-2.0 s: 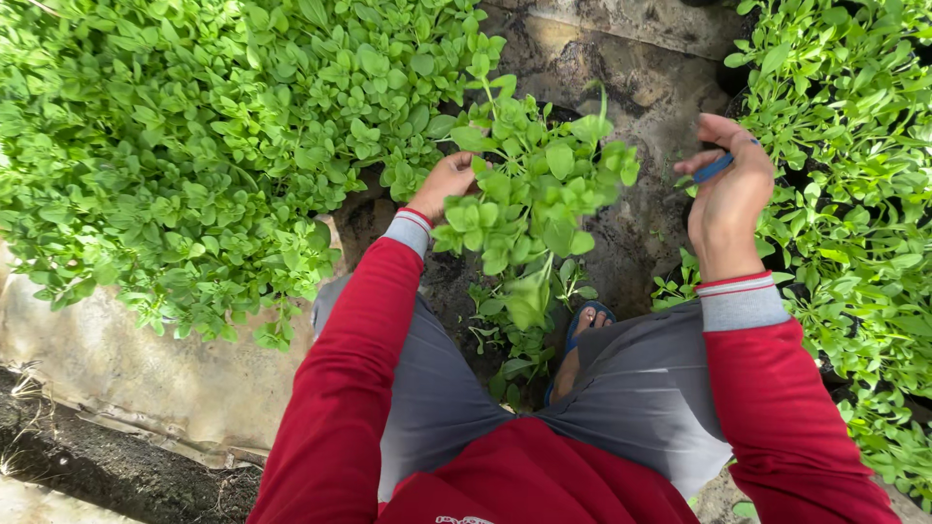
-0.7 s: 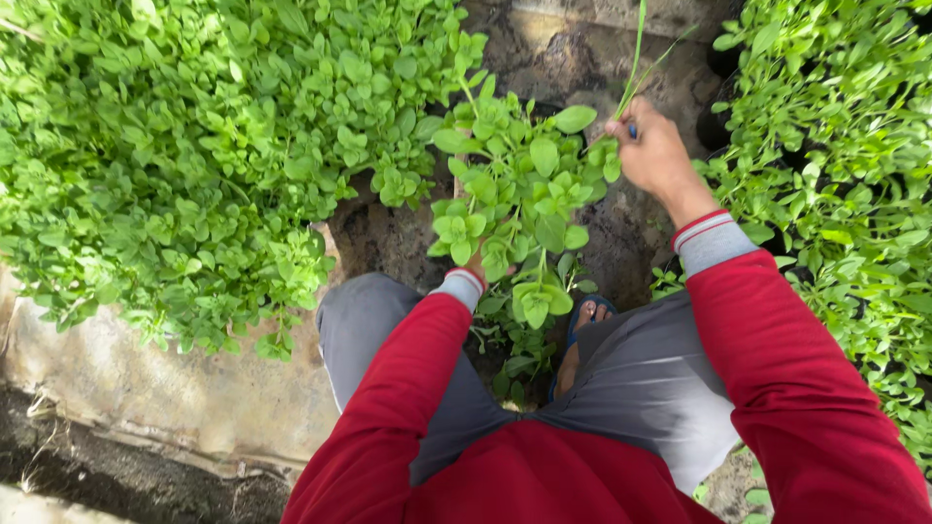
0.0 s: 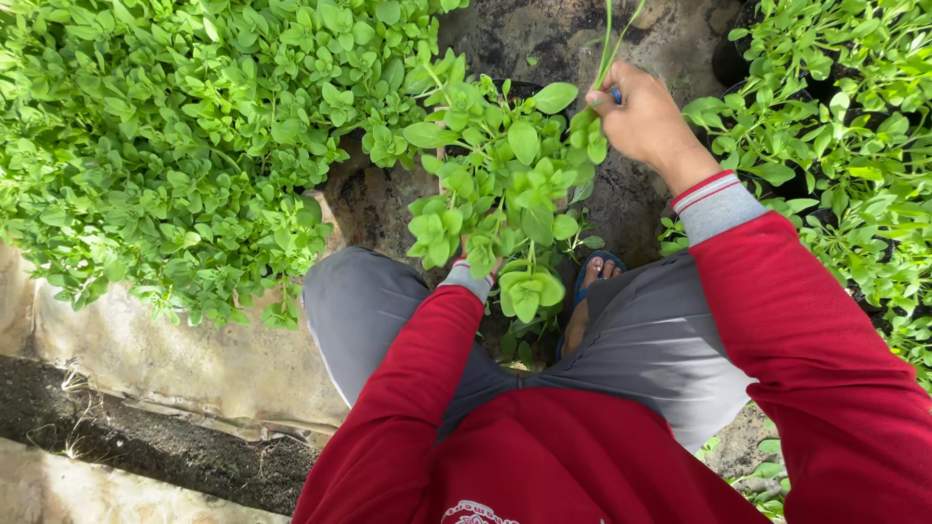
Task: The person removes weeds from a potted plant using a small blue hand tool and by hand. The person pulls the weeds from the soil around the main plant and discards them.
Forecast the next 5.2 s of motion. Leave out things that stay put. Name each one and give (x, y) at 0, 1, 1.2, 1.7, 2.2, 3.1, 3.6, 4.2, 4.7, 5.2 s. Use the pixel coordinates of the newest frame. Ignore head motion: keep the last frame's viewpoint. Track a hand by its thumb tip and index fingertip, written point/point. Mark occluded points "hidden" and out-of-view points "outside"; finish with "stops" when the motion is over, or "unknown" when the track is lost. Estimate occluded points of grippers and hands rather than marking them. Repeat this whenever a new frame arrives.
small blue-handled knife: (616, 96) (725, 138) (652, 251) (613, 159) (553, 173) (509, 228) (523, 204) (522, 200) (527, 200) (499, 223)
long grass weed: (606, 61) (706, 79) (615, 224) hidden hidden hidden hidden hidden hidden hidden
small leafy sprig: hidden hidden hidden hidden hidden hidden hidden (477, 227) (414, 188) hidden
right hand: (592, 95)/(602, 93) (679, 119)/(679, 130) (604, 270)/(595, 261) (646, 135)/(607, 161) (549, 175)/(543, 161) (505, 233)/(491, 221) (511, 211)/(498, 201) (509, 210)/(495, 199) (522, 208)/(515, 196) (493, 231)/(484, 218)

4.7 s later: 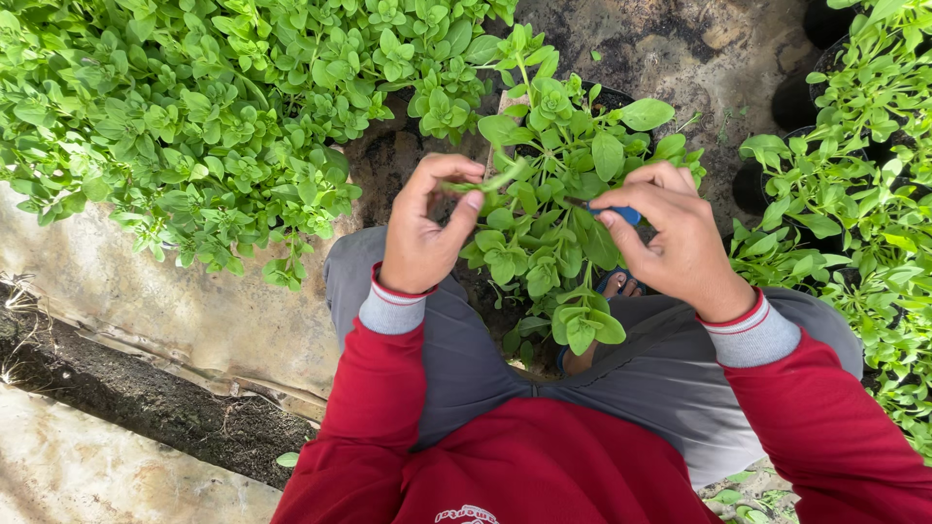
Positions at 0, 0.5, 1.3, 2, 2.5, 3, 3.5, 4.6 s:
small blue-handled knife: (612, 213) (570, 229) (574, 226) (543, 215) (543, 208) (533, 193) (552, 183) (610, 225)
thin sprig with oval leaves: hidden hidden (510, 198) (481, 155) (489, 163) (482, 151) (457, 135) hidden
small leafy shoot tip: hidden hidden hidden hidden hidden (531, 269) (531, 269) (551, 243)
left hand: (482, 201)/(481, 180) (508, 250)/(504, 228) (512, 272)/(495, 206) (473, 182)/(466, 167) (470, 186)/(471, 169) (474, 177)/(468, 166) (453, 160)/(448, 153) (553, 260)/(542, 222)
right hand: (603, 220)/(600, 206) (560, 237)/(555, 221) (568, 231)/(561, 216) (540, 225)/(530, 200) (540, 218)/(531, 195) (528, 207)/(523, 176) (545, 196)/(544, 170) (601, 233)/(597, 215)

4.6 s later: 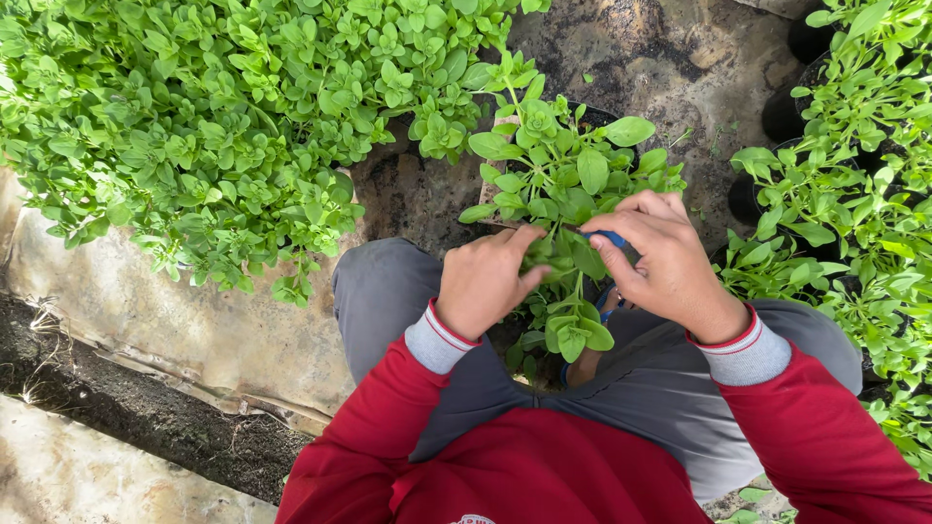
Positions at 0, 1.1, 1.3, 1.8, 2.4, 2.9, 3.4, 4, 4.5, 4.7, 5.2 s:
small blue-handled knife: (603, 237) (614, 220) (614, 211) (595, 211) (585, 203) (595, 205) (645, 217) (594, 217) (568, 212) stops
small leafy shoot tip: (548, 256) (495, 276) hidden hidden hidden hidden hidden hidden hidden hidden hidden
left hand: (550, 272)/(538, 236) (512, 281)/(494, 265) (541, 229)/(526, 215) (530, 197)/(522, 189) (524, 205)/(517, 196) (523, 206)/(514, 200) (544, 263)/(532, 246) (531, 184)/(533, 178) (524, 182)/(521, 174) stops
right hand: (594, 245)/(590, 228) (610, 227)/(604, 211) (609, 215)/(603, 199) (592, 217)/(587, 202) (581, 211)/(573, 194) (588, 212)/(579, 195) (639, 221)/(640, 204) (589, 226)/(589, 207) (560, 219)/(560, 202) stops

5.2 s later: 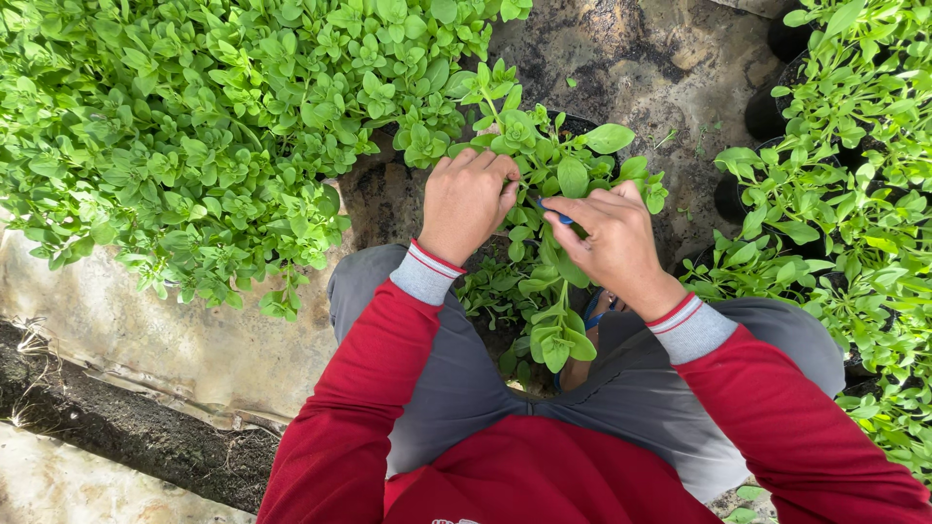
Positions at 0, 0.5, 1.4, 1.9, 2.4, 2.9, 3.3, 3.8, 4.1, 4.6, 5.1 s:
small blue-handled knife: (556, 214) (648, 208) (661, 195) (609, 209) (604, 204) (633, 206) (621, 203) (613, 202) (599, 199) (618, 205) (623, 213)
broad-leaved sprig: hidden (587, 253) (601, 259) (598, 261) (595, 261) (521, 397) hidden hidden hidden hidden hidden
left hand: (513, 186)/(508, 179) (556, 229)/(562, 205) (597, 275)/(603, 248) (584, 277)/(588, 264) (574, 273)/(574, 263) (577, 275)/(575, 258) (556, 220)/(552, 203) (555, 201)/(557, 188) (547, 199)/(547, 189) (547, 218)/(561, 205) (552, 222)/(559, 220)
right hand: (549, 219)/(549, 204) (647, 214)/(647, 202) (663, 198)/(659, 186) (603, 219)/(594, 203) (599, 213)/(589, 200) (630, 211)/(623, 198) (617, 210)/(608, 198) (607, 210)/(598, 198) (596, 207)/(588, 194) (609, 214)/(614, 201) (606, 214)/(613, 206)

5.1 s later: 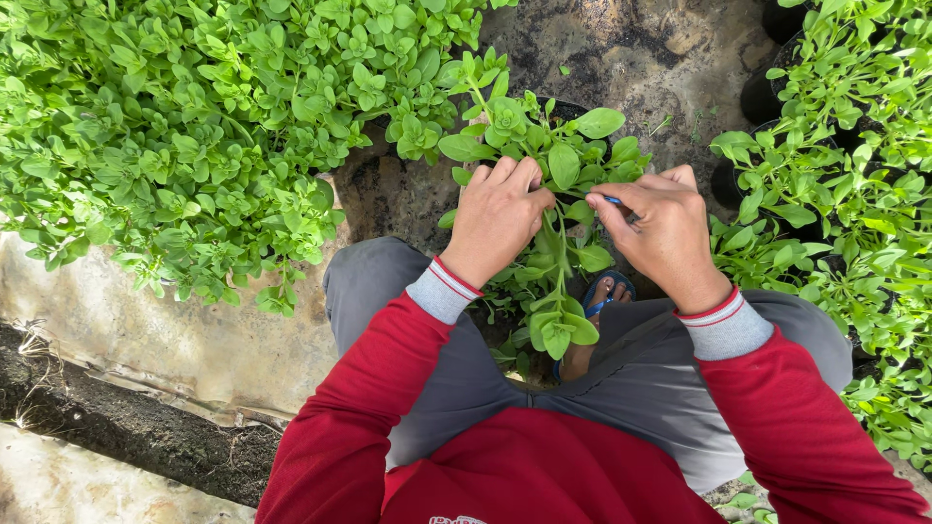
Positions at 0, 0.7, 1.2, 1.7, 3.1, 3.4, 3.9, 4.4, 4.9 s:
leafy potted plant: (542, 162) (542, 162) (542, 162) (542, 162) (542, 162) (542, 162) (538, 166) (563, 161) (559, 159)
small blue-handled knife: (607, 199) (580, 202) (630, 216) (624, 225) (587, 247) (639, 226) (604, 211) (670, 127) (587, 209)
long stem with leaf rosette: (559, 327) (559, 327) (559, 327) (531, 321) (548, 327) hidden hidden hidden hidden
left hand: (538, 212)/(545, 209) (516, 242)/(526, 212) (528, 265)/(528, 233) (527, 262)/(531, 243) (544, 352)/(562, 319) (553, 306)/(539, 257) (440, 83)/(468, 99) (494, 183)/(478, 156) (513, 220)/(482, 170)
right hand: (591, 201)/(597, 193) (575, 211)/(573, 198) (628, 224)/(619, 207) (621, 235)/(610, 221) (598, 250)/(580, 239) (628, 240)/(621, 232) (595, 227)/(603, 184) (653, 148)/(682, 108) (588, 213)/(583, 198)

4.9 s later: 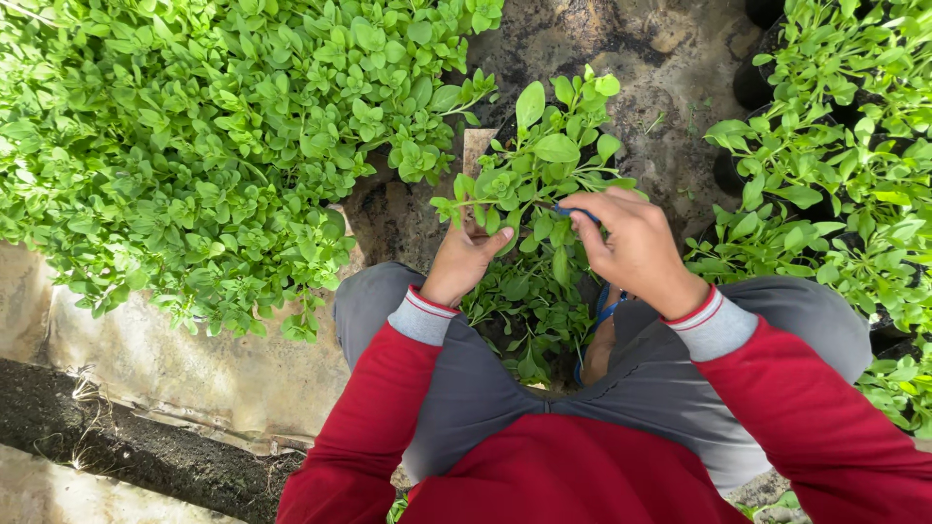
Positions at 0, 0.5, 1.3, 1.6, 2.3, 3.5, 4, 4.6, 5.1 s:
small blue-handled knife: (574, 213) (565, 210) (635, 243) (606, 244) (579, 240) (643, 229) (631, 224) (545, 206) (541, 202)
single green leaf: hidden hidden hidden hidden hidden (579, 223) (608, 343) hidden hidden
small-leaved shoot: (454, 204) (454, 204) (454, 204) (454, 204) (454, 204) (454, 204) (454, 204) (486, 181) (481, 177)
left hand: (511, 230)/(478, 186) (512, 247)/(466, 196) (575, 208)/(571, 195) (554, 237)/(545, 211) (539, 220)/(539, 208) (569, 245)/(571, 228) (600, 293)/(583, 270) (501, 193)/(491, 177) (487, 183)/(480, 167)
right hand: (575, 217)/(568, 203) (566, 213)/(561, 201) (631, 249)/(634, 232) (604, 258)/(603, 233) (571, 252)/(574, 228) (634, 231)/(643, 220) (631, 228)/(638, 217) (561, 224)/(554, 209) (557, 218)/(547, 205)

